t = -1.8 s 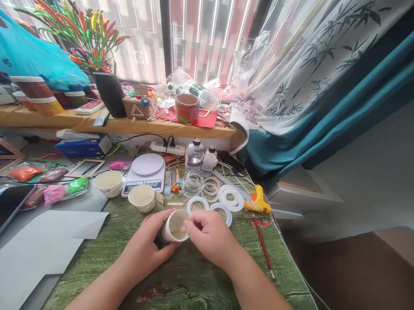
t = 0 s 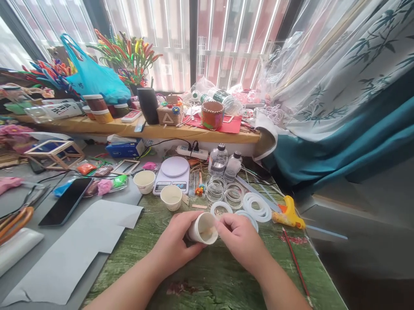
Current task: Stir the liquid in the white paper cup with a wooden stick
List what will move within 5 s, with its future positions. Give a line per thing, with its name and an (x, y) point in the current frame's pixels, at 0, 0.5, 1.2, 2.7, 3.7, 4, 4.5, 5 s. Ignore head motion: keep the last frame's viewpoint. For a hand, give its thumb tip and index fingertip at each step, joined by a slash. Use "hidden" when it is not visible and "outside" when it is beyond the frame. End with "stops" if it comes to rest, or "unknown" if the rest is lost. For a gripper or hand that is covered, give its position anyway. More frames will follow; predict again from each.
wooden stirring stick: (210, 230) (211, 229) (210, 226) (210, 222) (211, 221) (210, 229) stops
left hand: (201, 242)/(205, 217) (205, 251)/(207, 218) (202, 242)/(205, 216) (204, 248)/(206, 217) stops
right hand: (215, 220)/(226, 235) (214, 224)/(224, 240) (214, 221)/(224, 236) (215, 217)/(215, 232) (215, 220)/(220, 236) stops

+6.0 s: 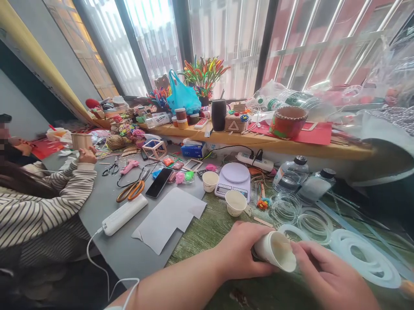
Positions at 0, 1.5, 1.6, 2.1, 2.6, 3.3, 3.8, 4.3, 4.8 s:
white paper cup: (276, 251) (272, 243) stops
wooden stirring stick: (287, 248) (283, 243) (285, 242) (284, 242) (280, 245) (282, 241) (286, 239) (286, 244) (282, 245)
left hand: (283, 276)/(284, 246) (268, 261)/(275, 231) stops
right hand: (290, 251)/(290, 259) (293, 239)/(298, 261) (292, 238)/(304, 264) (292, 238)/(301, 262) (291, 238)/(297, 260) (293, 237)/(298, 260) stops

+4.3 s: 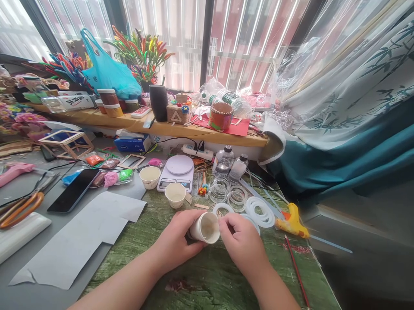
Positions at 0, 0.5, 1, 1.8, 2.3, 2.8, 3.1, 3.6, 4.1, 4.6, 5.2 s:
wooden stirring stick: (215, 226) (212, 227) (210, 225) (221, 216) (212, 223) (217, 219) (214, 228) (218, 221) (211, 229) (220, 214) (216, 221)
left hand: (203, 243)/(209, 216) (203, 243)/(209, 216) (203, 242)/(208, 215) (202, 242)/(206, 213) (203, 242)/(207, 215) (203, 243)/(207, 213) (205, 248)/(207, 216) (207, 250)/(207, 214) (203, 242)/(207, 214) stops
right hand: (219, 218)/(225, 236) (218, 217)/(224, 236) (219, 216)/(221, 233) (237, 210)/(236, 226) (225, 211)/(227, 228) (226, 213)/(228, 230) (214, 224)/(220, 240) (231, 214)/(232, 230) (217, 218)/(223, 234) (236, 209)/(235, 222) (220, 221)/(226, 237)

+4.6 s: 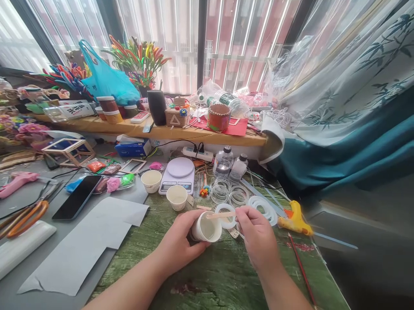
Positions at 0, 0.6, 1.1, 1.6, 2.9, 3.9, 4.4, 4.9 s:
wooden stirring stick: (221, 215) (218, 222) (223, 219) (213, 228) (217, 222) (231, 217) (230, 214) (217, 221)
right hand: (237, 209)/(236, 223) (222, 222)/(228, 237) (239, 211)/(238, 227) (223, 217)/(227, 233) (230, 210)/(232, 227) (252, 214)/(251, 233) (252, 218)/(248, 234) (228, 218)/(233, 235)

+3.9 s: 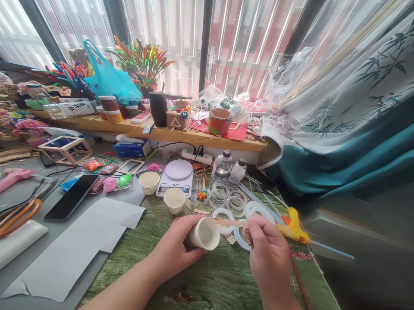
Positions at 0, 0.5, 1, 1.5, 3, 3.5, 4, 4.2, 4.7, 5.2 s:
wooden stirring stick: (229, 223) (228, 219) (214, 226) (213, 229) (214, 225) (213, 228) (211, 233) (210, 232) (210, 231) (211, 223)
right hand: (250, 220)/(248, 240) (250, 225)/(246, 241) (226, 224)/(230, 241) (220, 226)/(227, 245) (219, 226)/(223, 242) (217, 227)/(224, 244) (217, 226)/(224, 242) (217, 227)/(224, 242) (217, 224)/(222, 239) (217, 223)/(222, 239)

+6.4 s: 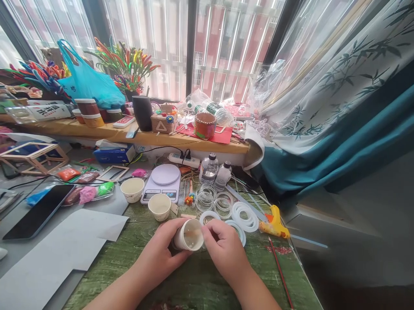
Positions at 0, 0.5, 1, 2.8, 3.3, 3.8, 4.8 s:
white paper cup: (190, 235) (189, 235) (185, 243) stops
wooden stirring stick: (197, 231) (195, 230) (191, 233) (193, 246) (194, 243) (188, 243) (192, 243)
left hand: (186, 248)/(191, 222) (183, 248)/(190, 223) (183, 252)/(188, 230) (187, 252)/(193, 241) (186, 252)/(194, 240) (186, 251)/(192, 242) (187, 252)/(193, 237)
right hand: (203, 228)/(208, 244) (202, 230)/(209, 246) (202, 232)/(209, 247) (199, 237)/(206, 250) stops

